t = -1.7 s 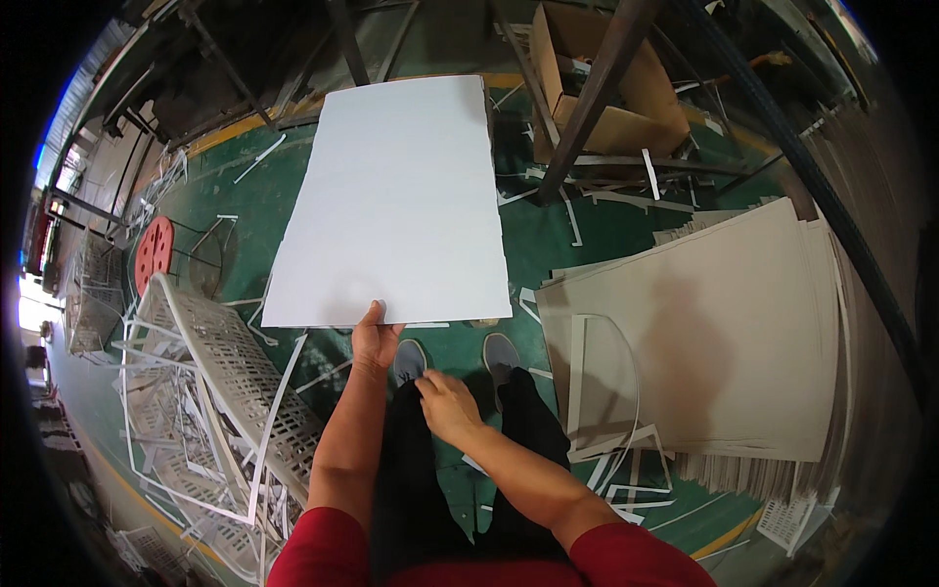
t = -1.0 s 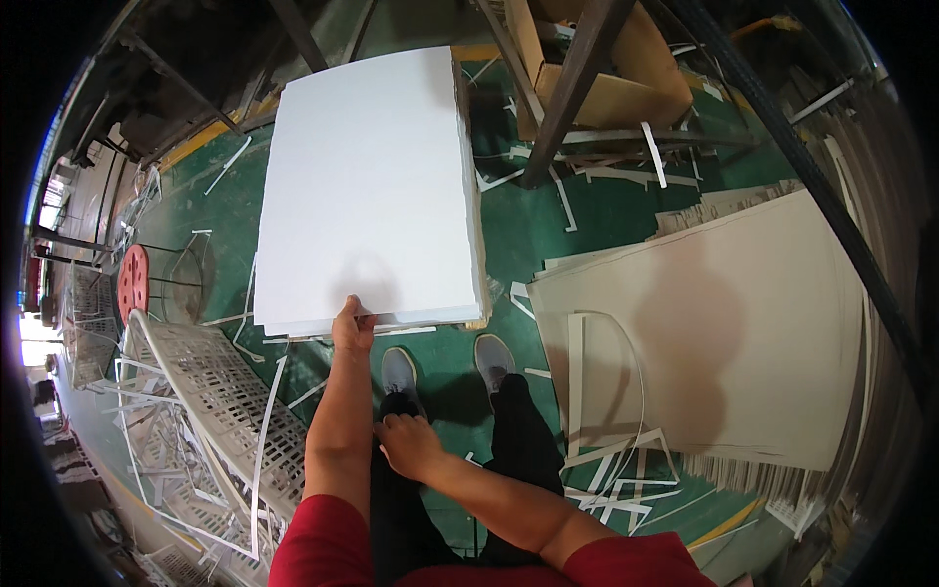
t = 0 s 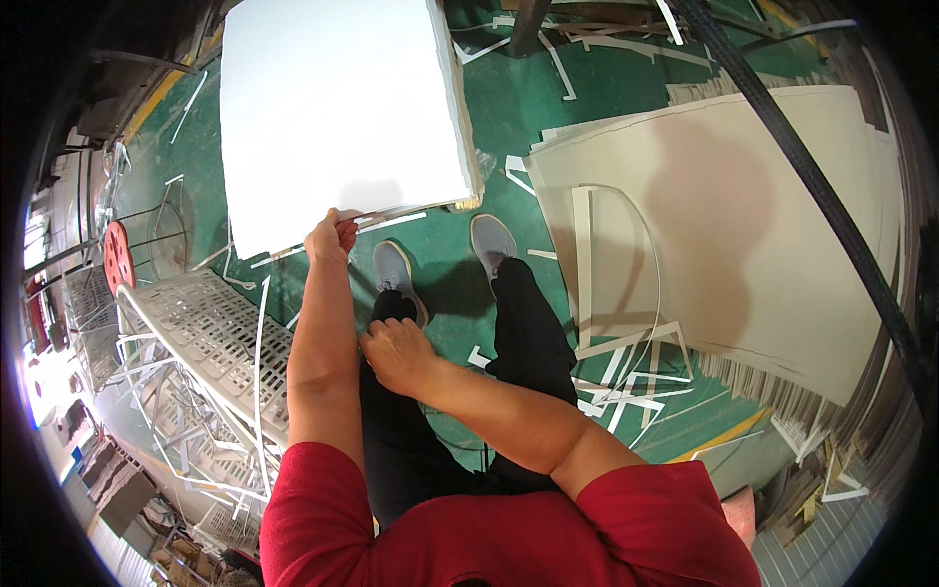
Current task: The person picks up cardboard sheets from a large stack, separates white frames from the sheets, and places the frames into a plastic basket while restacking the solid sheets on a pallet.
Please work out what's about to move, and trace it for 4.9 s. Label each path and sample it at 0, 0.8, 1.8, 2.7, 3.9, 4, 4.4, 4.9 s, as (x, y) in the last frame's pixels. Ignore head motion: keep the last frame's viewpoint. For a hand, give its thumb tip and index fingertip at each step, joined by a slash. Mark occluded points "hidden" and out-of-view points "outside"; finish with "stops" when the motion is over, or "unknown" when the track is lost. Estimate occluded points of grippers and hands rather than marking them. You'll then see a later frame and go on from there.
white cardboard sheet: (340, 112) (332, 87) stops
cardboard sheet with white and grey-brown sides: (701, 227) (701, 227) (701, 227) (701, 227) (701, 227) (701, 227) (701, 227) (705, 204)
white cardboard frame piece: hidden hidden hidden hidden (435, 571) (435, 576) (420, 584) (357, 504)
left hand: (332, 209)/(340, 214) (349, 244)/(362, 249) (327, 355)/(335, 329) (319, 352)/(327, 325) (380, 565)/(407, 536) (375, 568)/(400, 541) (347, 578)/(376, 557) (285, 481)/(297, 473)
right hand: (377, 354)/(374, 351) (384, 331)/(383, 327) (825, 360)/(841, 342) (803, 348)/(814, 329) (743, 359)/(753, 334) (674, 376)/(692, 350) (638, 394)/(658, 367) (818, 318)/(843, 300)

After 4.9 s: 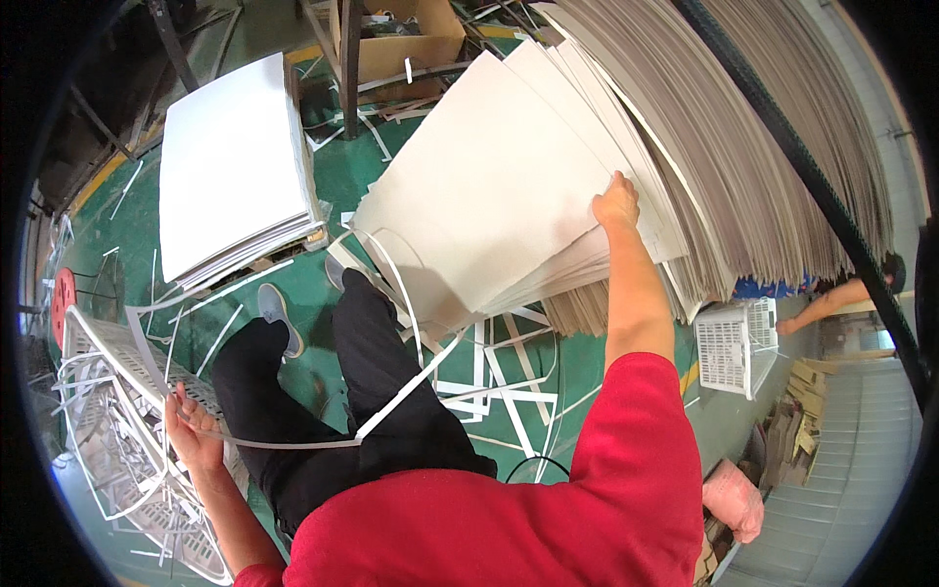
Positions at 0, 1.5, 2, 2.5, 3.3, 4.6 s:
cardboard sheet with white and grey-brown sides: (484, 183) (450, 176) (319, 21) (151, 53) (211, 174) (198, 182)
white cardboard frame piece: (227, 437) (263, 398) (279, 395) (288, 346) (267, 311) (268, 301)
left hand: (170, 397)/(179, 382) (223, 366)/(235, 357) (246, 371)/(252, 356) (265, 322)/(276, 312) (264, 292)/(279, 289) (268, 284)/(283, 282)
right hand: (601, 199)/(618, 175) (526, 185)/(552, 180) outside (189, 25)/(191, 17) (266, 215)/(255, 207) (291, 220)/(272, 216)

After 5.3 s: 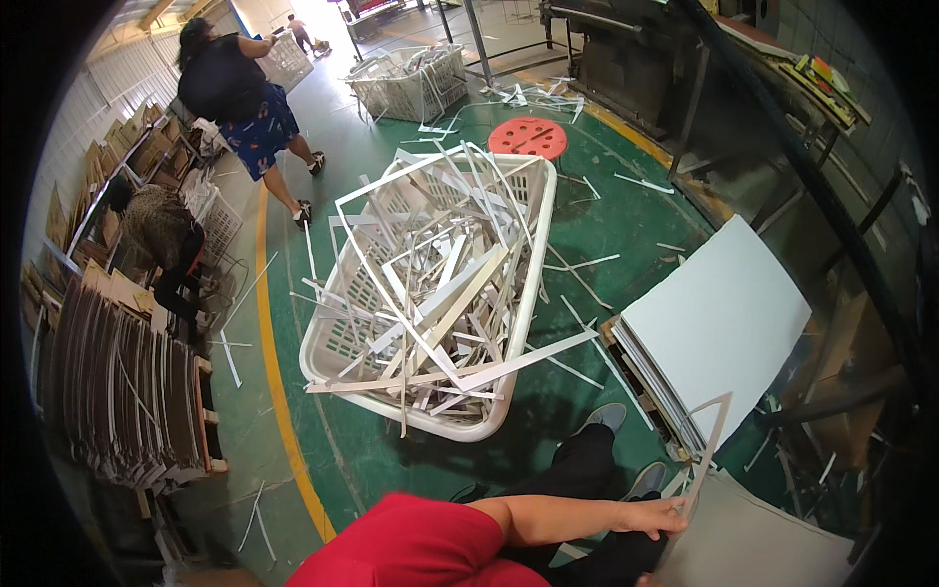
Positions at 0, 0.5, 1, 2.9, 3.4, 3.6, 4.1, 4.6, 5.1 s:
bunch of cardboard trim strips: (671, 522) (671, 522) (671, 522) (671, 522) (683, 497) (686, 492) (687, 490) (687, 487) (735, 537)
left hand: (683, 519)/(687, 506) (710, 586)/(776, 543) outside (613, 457)/(615, 452) (586, 456)/(590, 455) (590, 457)/(600, 457) (594, 456)/(606, 456) (598, 459)/(609, 459) (609, 461)/(616, 462)

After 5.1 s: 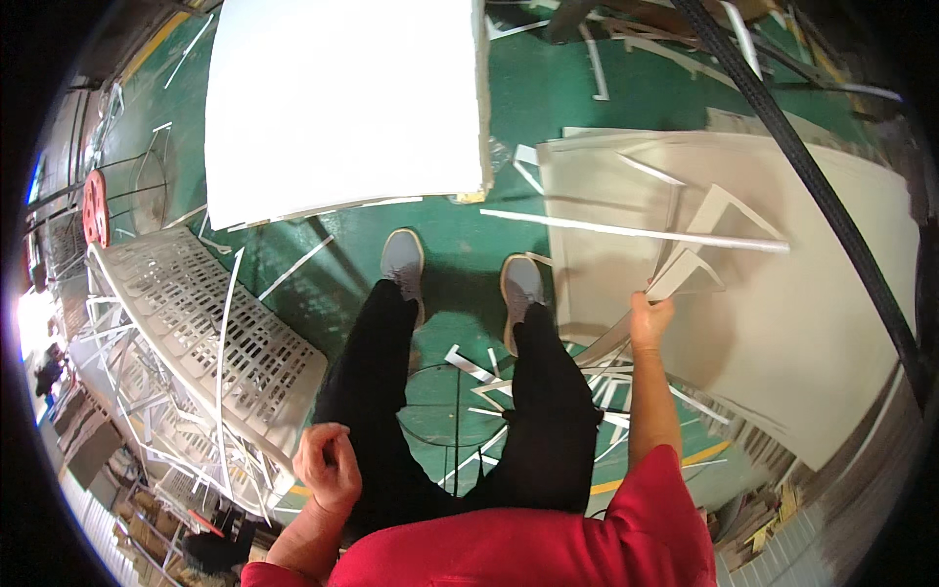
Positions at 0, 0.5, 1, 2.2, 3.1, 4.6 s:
bunch of cardboard trim strips: (672, 276) (903, 403) hidden outside (259, 557) (493, 438)
left hand: (334, 436)/(337, 434) (357, 415)/(352, 404) outside outside outside (466, 529)/(502, 496)
right hand: (636, 289)/(643, 279) (871, 411)/(881, 400) unknown

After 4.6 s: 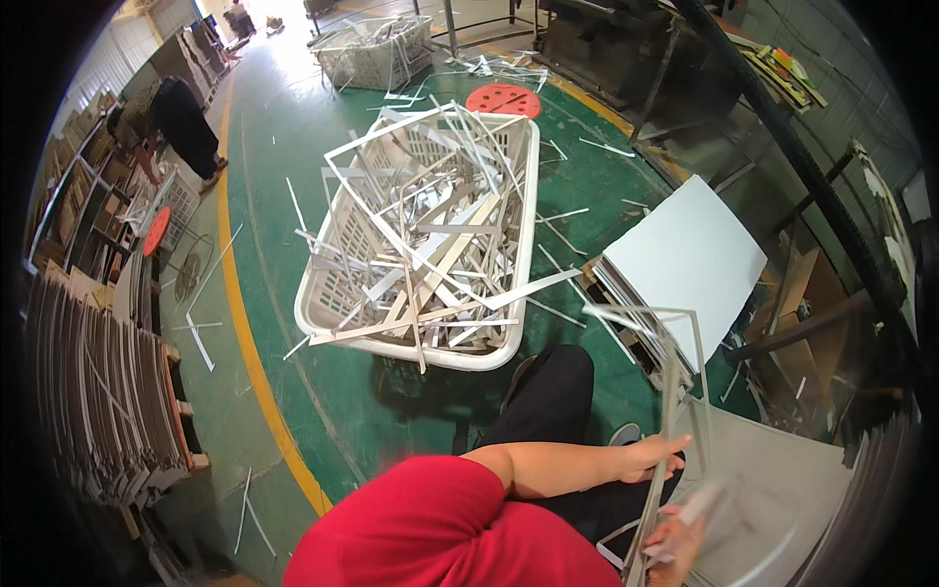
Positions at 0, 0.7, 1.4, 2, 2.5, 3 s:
bunch of cardboard trim strips: (665, 440) (556, 331) (453, 226) stops
thin bent cardboard strip: hidden hidden hidden hidden (642, 502) (648, 474)
left hand: (685, 436)/(678, 451) (555, 259)/(576, 234) (381, 214)/(355, 196) (610, 391)/(615, 374) (645, 506)/(647, 504) (636, 475)/(642, 475)
right hand: (676, 518)/(679, 507) (707, 418)/(697, 410) (645, 498)/(666, 511) (668, 516)/(684, 505) (699, 523)/(707, 518) (665, 523)/(680, 508)

